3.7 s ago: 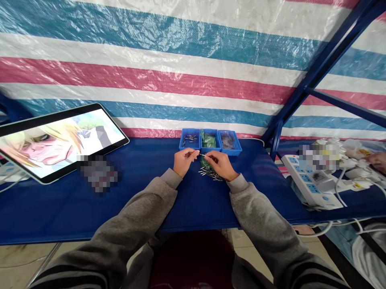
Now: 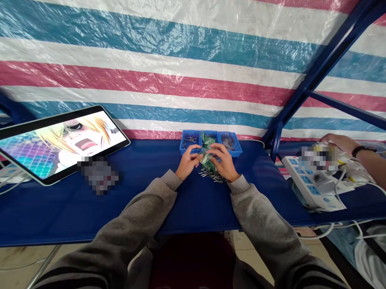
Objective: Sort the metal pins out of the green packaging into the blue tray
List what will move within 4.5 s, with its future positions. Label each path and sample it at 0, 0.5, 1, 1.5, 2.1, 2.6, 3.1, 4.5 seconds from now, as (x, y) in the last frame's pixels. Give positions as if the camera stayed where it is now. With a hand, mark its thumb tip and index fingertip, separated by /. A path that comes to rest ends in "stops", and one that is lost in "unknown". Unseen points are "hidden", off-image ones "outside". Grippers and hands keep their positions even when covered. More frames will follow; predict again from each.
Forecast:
left hand: (205, 154)/(202, 148) (205, 155)/(202, 154) (205, 156)/(202, 157) (199, 150)/(199, 155) (200, 151)/(202, 157) (201, 151)/(198, 145) (193, 146)/(194, 155) (203, 157)/(204, 160)
right hand: (210, 156)/(205, 153) (213, 153)/(209, 146) (209, 155)/(212, 162) (209, 155)/(206, 156) (209, 156)/(206, 157) (206, 160)/(203, 156) (218, 146)/(219, 145) (210, 155)/(209, 157)

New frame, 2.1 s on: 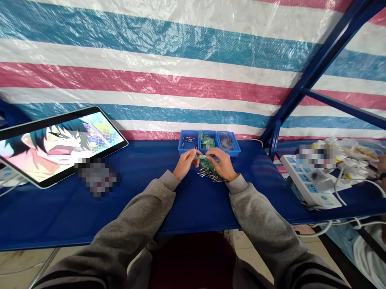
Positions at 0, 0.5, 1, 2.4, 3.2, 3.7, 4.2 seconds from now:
left hand: (198, 151)/(201, 157) (199, 152)/(197, 145) (191, 147)/(193, 156) (202, 157)/(202, 160) (200, 155)/(201, 157) stops
right hand: (207, 156)/(205, 157) (205, 160)/(201, 157) (217, 146)/(218, 145) (208, 155)/(208, 157) (208, 155)/(209, 157) stops

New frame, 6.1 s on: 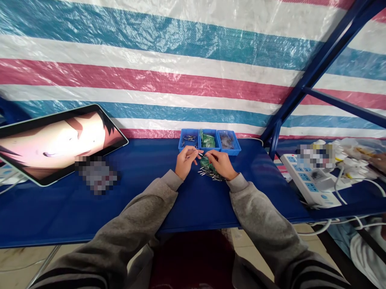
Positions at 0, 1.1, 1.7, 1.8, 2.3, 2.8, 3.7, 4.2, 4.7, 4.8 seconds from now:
left hand: (199, 151)/(198, 152) (201, 153)/(201, 158) (203, 155)/(201, 157) (202, 155)/(201, 162) (202, 155)/(203, 155) (199, 153)/(200, 154) (202, 157)/(203, 146) (202, 155)/(201, 156) (199, 152)/(199, 160) (202, 155)/(202, 155)

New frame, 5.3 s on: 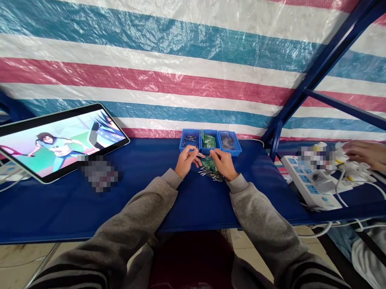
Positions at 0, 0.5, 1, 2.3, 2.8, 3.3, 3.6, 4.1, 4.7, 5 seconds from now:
left hand: (199, 150)/(197, 152) (202, 154)/(203, 149) (203, 155)/(201, 158) (204, 157)/(204, 154) (196, 145)/(195, 137) (202, 167)/(200, 168) (202, 159)/(202, 160) (202, 155)/(200, 161) (202, 154)/(203, 155) (200, 153)/(201, 153)

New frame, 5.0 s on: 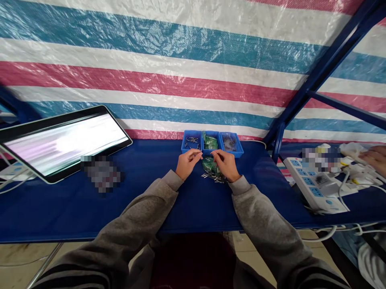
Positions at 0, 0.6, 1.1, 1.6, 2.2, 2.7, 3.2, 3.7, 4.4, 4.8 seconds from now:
right hand: (212, 152)/(210, 156) (206, 159)/(205, 158) (209, 154)/(210, 161) (214, 150)/(212, 158) (205, 160)/(204, 159) (205, 159)/(206, 162) (207, 157)/(207, 161) (210, 154)/(208, 154) (207, 157)/(208, 160) (207, 157)/(208, 162)

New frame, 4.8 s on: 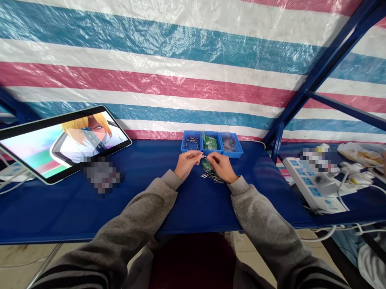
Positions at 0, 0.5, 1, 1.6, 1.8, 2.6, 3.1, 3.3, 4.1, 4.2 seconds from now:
small translucent green packet: hidden hidden hidden (210, 163) (209, 163) (208, 160) (211, 154) (210, 156) (209, 160) (208, 160)
left hand: (203, 156)/(202, 155) (205, 158)/(205, 154) (201, 151)/(201, 150) (205, 164)/(206, 164) (203, 164)/(204, 165) (202, 157)/(204, 158) (209, 156)/(207, 151) (207, 156)/(206, 151) (207, 157)/(206, 164) (207, 157)/(205, 165)
right hand: (207, 157)/(208, 163) (207, 158)/(205, 157) (207, 158)/(206, 161) (209, 168)/(218, 166) (209, 169)/(217, 167) (215, 159)/(215, 162) (216, 152)/(217, 155) (217, 154)/(212, 151) (211, 157)/(211, 158) (211, 157)/(210, 156)

